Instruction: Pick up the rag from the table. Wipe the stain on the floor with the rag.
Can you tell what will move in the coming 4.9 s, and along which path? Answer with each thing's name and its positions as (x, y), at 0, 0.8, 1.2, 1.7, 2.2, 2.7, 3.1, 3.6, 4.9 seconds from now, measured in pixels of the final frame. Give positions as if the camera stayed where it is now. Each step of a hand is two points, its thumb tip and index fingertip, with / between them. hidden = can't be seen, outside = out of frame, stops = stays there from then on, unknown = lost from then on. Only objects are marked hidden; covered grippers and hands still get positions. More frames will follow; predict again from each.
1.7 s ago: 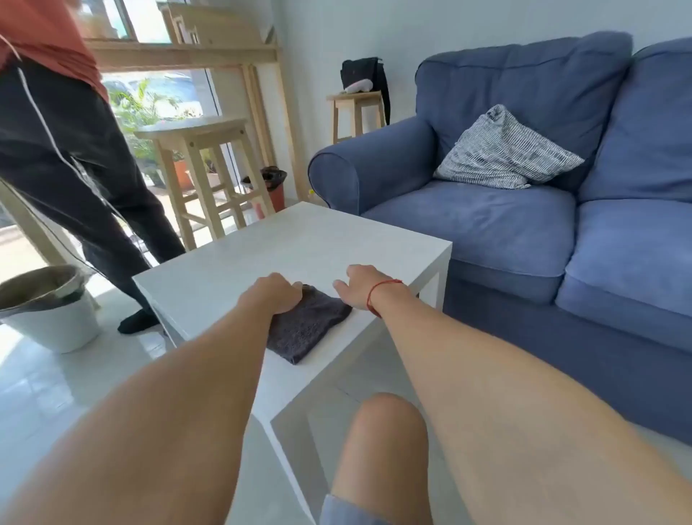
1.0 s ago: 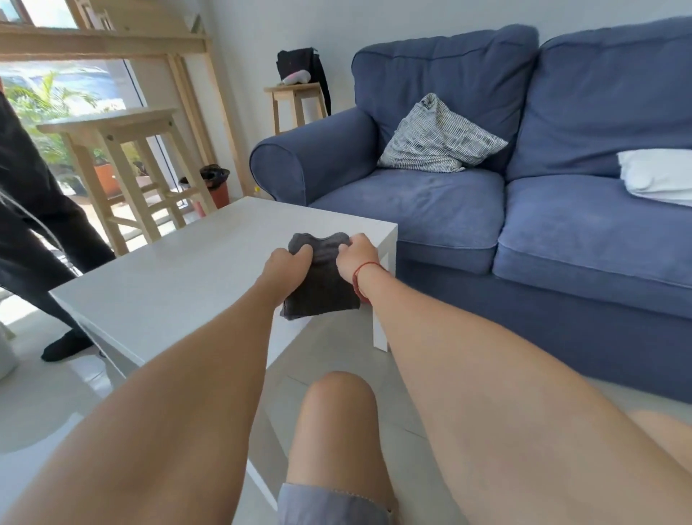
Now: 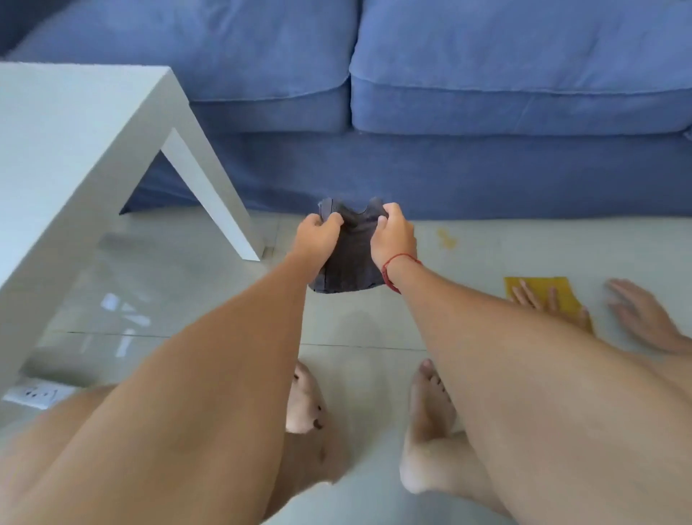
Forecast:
dark gray folded rag: (351, 247) (367, 279) (369, 277) (348, 280) (359, 264) (360, 283) (342, 254) (354, 274) (381, 252)
left hand: (337, 218)/(337, 227) (318, 268)/(301, 254) (310, 269)/(291, 258) (310, 272)/(290, 259) (297, 278)/(275, 266) (279, 278)/(257, 270) (280, 281)/(258, 272) (279, 282)/(260, 274) (305, 265)/(296, 250)
right hand: (387, 217)/(382, 216) (345, 275)/(357, 253) (348, 272)/(354, 257) (326, 282)/(327, 268) (338, 258)/(343, 245) (342, 286)/(339, 274) (321, 250)/(326, 237) (337, 276)/(335, 264) (361, 244)/(368, 232)

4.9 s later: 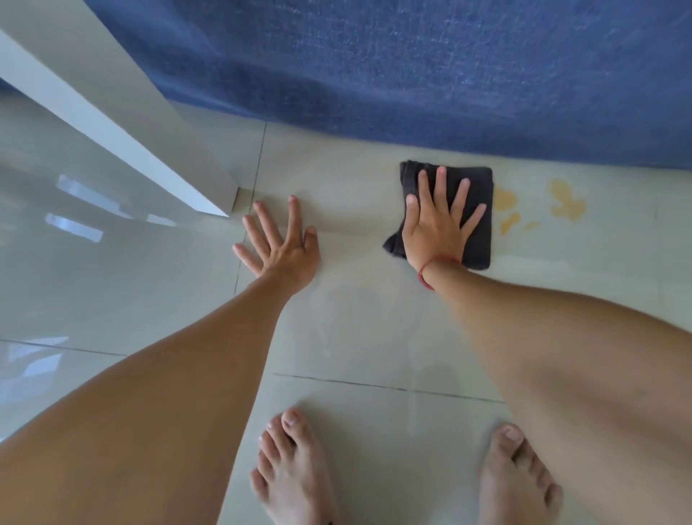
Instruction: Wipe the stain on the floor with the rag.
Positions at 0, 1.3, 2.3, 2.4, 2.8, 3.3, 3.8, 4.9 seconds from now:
dark gray folded rag: (444, 215) (403, 244) (441, 254) (478, 252) (450, 212) (518, 254) (471, 234) (508, 261)
left hand: (307, 229)/(292, 197) (305, 230)/(293, 203) (356, 206)/(332, 171) (361, 214)/(339, 182) (361, 215)/(343, 184) (415, 215)/(397, 180) (413, 214)/(396, 181) (436, 210)/(420, 173)
right hand: (413, 199)/(424, 173) (375, 251)/(369, 225) (418, 259)/(410, 233) (454, 253)/(447, 225) (417, 205)/(422, 177) (496, 246)/(493, 219) (442, 229)/(444, 205) (481, 258)/(479, 232)

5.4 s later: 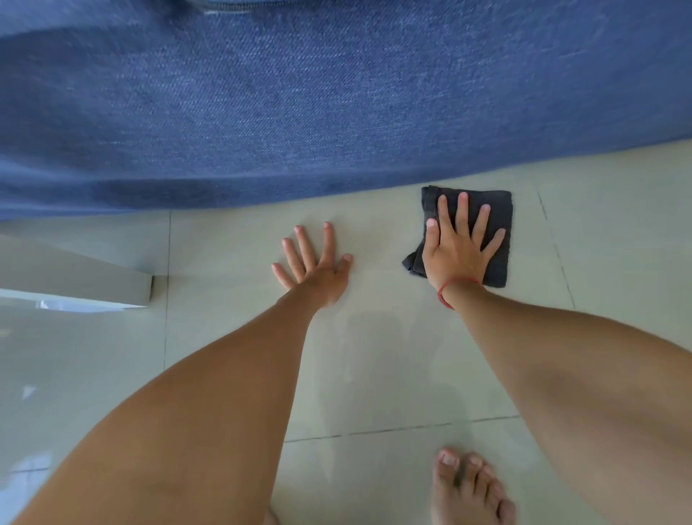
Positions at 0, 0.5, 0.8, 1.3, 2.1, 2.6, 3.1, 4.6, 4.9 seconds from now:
dark gray folded rag: (463, 236) (457, 274) (454, 232) (376, 274) (337, 258) (384, 242) (326, 279) (308, 267) (304, 265)
left hand: (348, 253)/(329, 225) (346, 252)/(327, 224) (346, 254)/(328, 225) (274, 268)/(259, 241) (271, 271)/(257, 242) (233, 291)/(214, 264) (212, 309)/(190, 282) (200, 316)/(176, 293) (244, 246)/(243, 258)
right hand: (434, 224)/(445, 199) (430, 272)/(429, 247) (425, 215)/(436, 195) (350, 286)/(343, 260) (306, 267)/(306, 239) (352, 234)/(361, 209) (301, 294)/(297, 267) (266, 263)/(283, 236) (320, 256)/(350, 239)

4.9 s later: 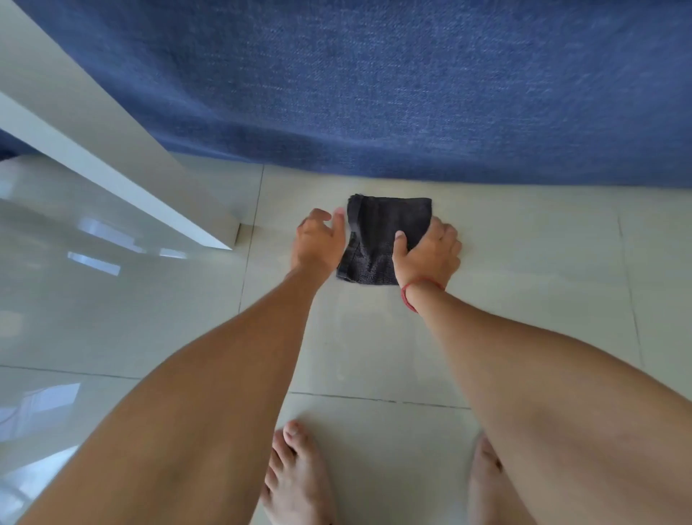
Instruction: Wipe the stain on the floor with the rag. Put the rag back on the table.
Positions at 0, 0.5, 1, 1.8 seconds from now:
dark gray folded rag: (384, 239) (388, 255) (372, 268) hidden
left hand: (338, 209)/(327, 222) (372, 249)/(348, 244) (355, 247)/(347, 258) unknown
right hand: (404, 233)/(432, 223) (412, 247)/(427, 250) (410, 251)/(409, 237) unknown

